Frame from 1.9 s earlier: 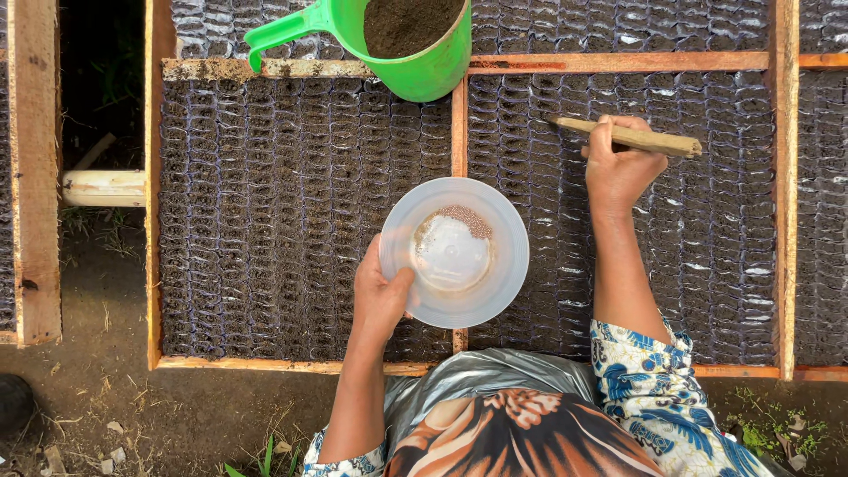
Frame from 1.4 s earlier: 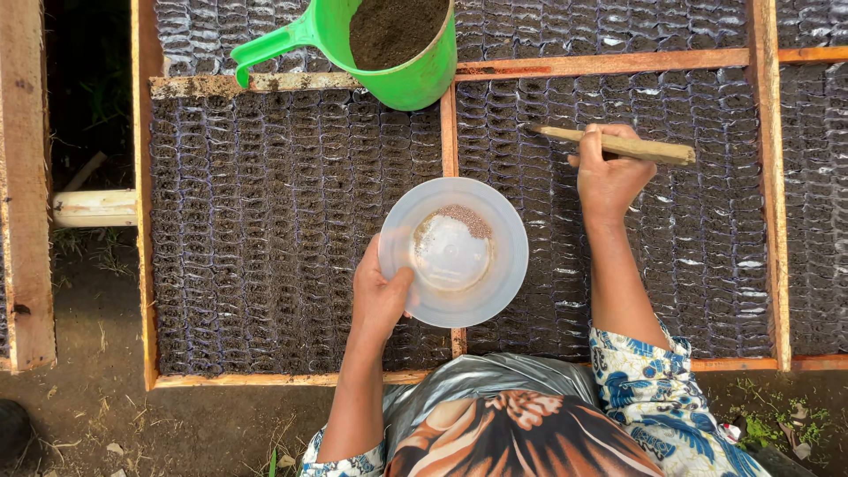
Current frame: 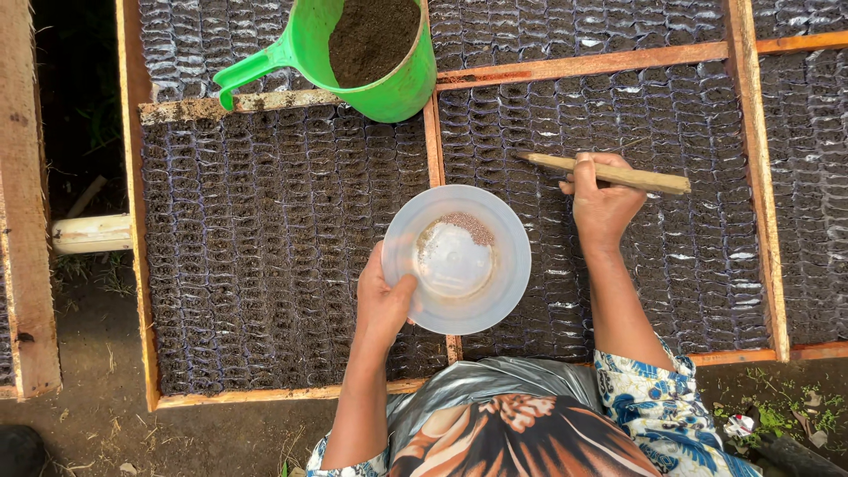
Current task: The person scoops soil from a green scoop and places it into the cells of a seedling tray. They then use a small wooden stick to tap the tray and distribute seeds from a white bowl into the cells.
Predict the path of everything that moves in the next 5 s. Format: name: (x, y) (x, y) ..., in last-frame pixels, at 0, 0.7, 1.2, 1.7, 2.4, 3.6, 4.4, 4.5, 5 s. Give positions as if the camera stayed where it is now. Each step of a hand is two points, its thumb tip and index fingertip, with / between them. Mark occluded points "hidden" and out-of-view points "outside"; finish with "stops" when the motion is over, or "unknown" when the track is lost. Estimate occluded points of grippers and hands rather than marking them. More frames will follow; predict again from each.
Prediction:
pointed wooden stick: (603, 172) (605, 185) (634, 199) (608, 204) (610, 216) (619, 234) (626, 245) (623, 249) (624, 258)
left hand: (407, 279)/(409, 250) (404, 275)/(410, 253) (403, 280)/(411, 270) (400, 278)/(407, 269) (399, 275)/(405, 265) stops
right hand: (583, 157)/(581, 157) (584, 169)/(583, 171) (612, 179)/(609, 178) (584, 185)/(585, 185) (585, 198)/(586, 198) (592, 217)/(592, 217) (600, 229)/(599, 228) (596, 230)/(598, 228) (598, 241)/(596, 242)

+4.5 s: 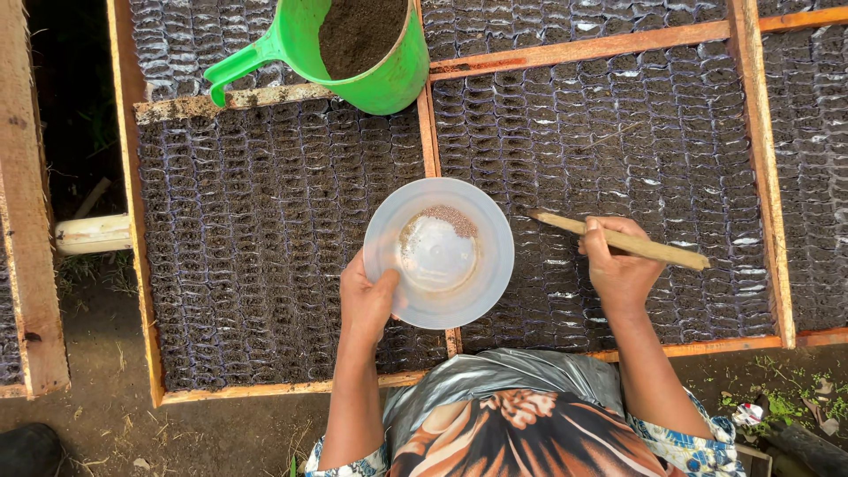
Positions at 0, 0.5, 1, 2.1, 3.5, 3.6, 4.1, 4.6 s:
translucent white seed bowl: (439, 253) (442, 254) (441, 255) (439, 249) (442, 254) (441, 255) (441, 259) (433, 271)
pointed wooden stick: (619, 240) (619, 249) (637, 261) (629, 272) (632, 297) (645, 300) (658, 306) (628, 307)
left hand: (387, 273)/(392, 261) (390, 271)/(396, 260) (387, 272)/(394, 260) (391, 274)/(395, 257) (394, 278)/(399, 260) (395, 281)/(398, 263) (395, 290)/(398, 266) (390, 307)/(391, 289)
right hand: (591, 221)/(593, 219) (594, 232)/(591, 233) (608, 242)/(607, 244) (604, 254)/(604, 255) (606, 277)/(606, 278) (615, 279)/(612, 280) (623, 289)/(626, 285) (594, 291)/(598, 287)

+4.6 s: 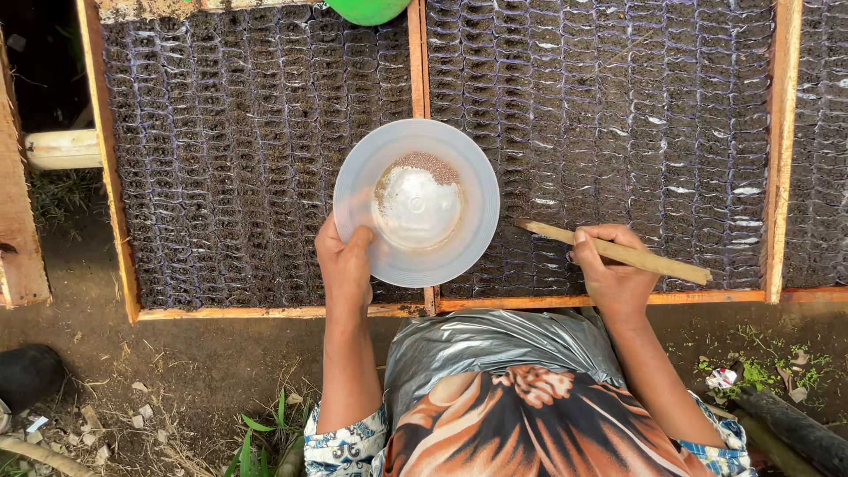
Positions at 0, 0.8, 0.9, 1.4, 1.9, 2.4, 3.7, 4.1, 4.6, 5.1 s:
translucent white seed bowl: (416, 203) (413, 234) (410, 237) (410, 246) (406, 231) (410, 231) (409, 223) (409, 224) (408, 222) (417, 219)
pointed wooden stick: (613, 250) (614, 257) (626, 260) (619, 267) (624, 277) (641, 290) (623, 290) (632, 300) (649, 310) (615, 323)
left hand: (369, 237)/(371, 219) (370, 271)/(369, 250) (367, 276)/(367, 253) (370, 283)/(367, 260) (359, 266)/(360, 240) (361, 260)/(364, 233) (357, 251)/(360, 227) (357, 250)/(361, 224) (357, 251)/(359, 226) (366, 249)/(370, 224)
right hand: (580, 233)/(585, 229) (585, 241)/(588, 241) (600, 242)/(602, 241) (588, 250)/(591, 250) (591, 260)/(591, 260) (609, 267)/(607, 277) (593, 271)/(594, 273) (598, 282)/(596, 284) (612, 288)/(611, 292) (577, 302)/(578, 304)

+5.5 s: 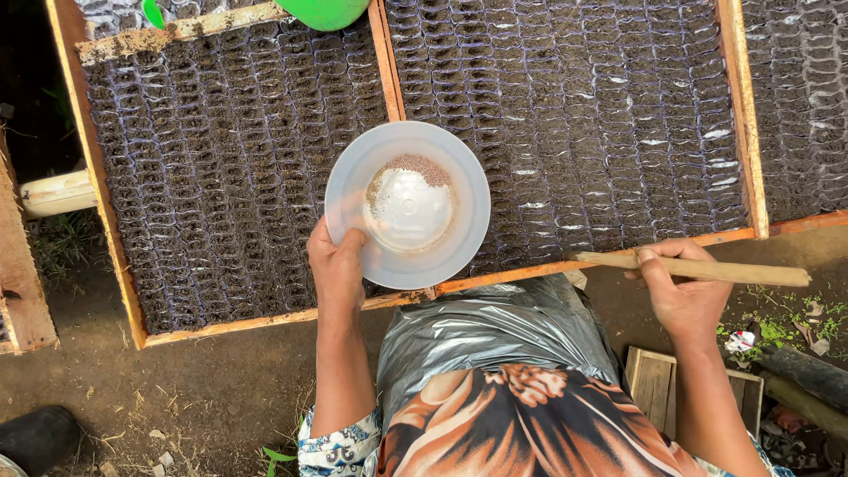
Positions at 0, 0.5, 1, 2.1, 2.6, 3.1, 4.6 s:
translucent white seed bowl: (407, 205) (417, 202) (419, 201) (432, 200) (430, 192) (429, 191) (417, 170)
pointed wooden stick: (689, 268) (661, 266) (658, 255) (651, 236) (667, 229) (657, 223) (637, 201)
left hand: (360, 237)/(364, 212) (369, 234)/(375, 209) (370, 230)/(377, 212) (383, 208)/(387, 196) (383, 201)/(383, 181) (382, 199)/(382, 177) (369, 176)/(369, 161)
right hand: (646, 249)/(644, 255) (624, 252)/(620, 261) (624, 240)/(622, 247) (623, 222)/(624, 225) (641, 214)/(632, 223) (628, 206)/(624, 218) (609, 186)/(608, 188)

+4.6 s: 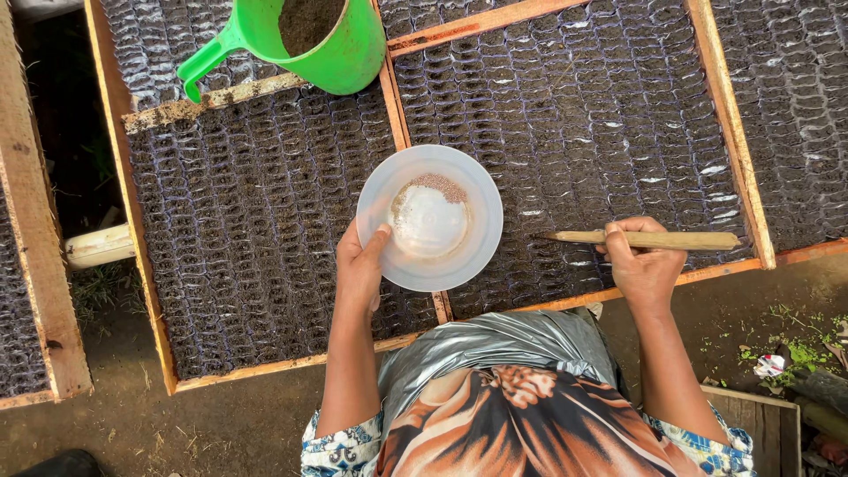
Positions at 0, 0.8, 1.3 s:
pointed wooden stick: (641, 240) (651, 228) (625, 219)
left hand: (385, 225)/(384, 211) (388, 211)/(388, 195) (388, 208)/(386, 191)
right hand: (614, 225)/(612, 227) (626, 213)/(624, 215) (600, 205)/(601, 208)

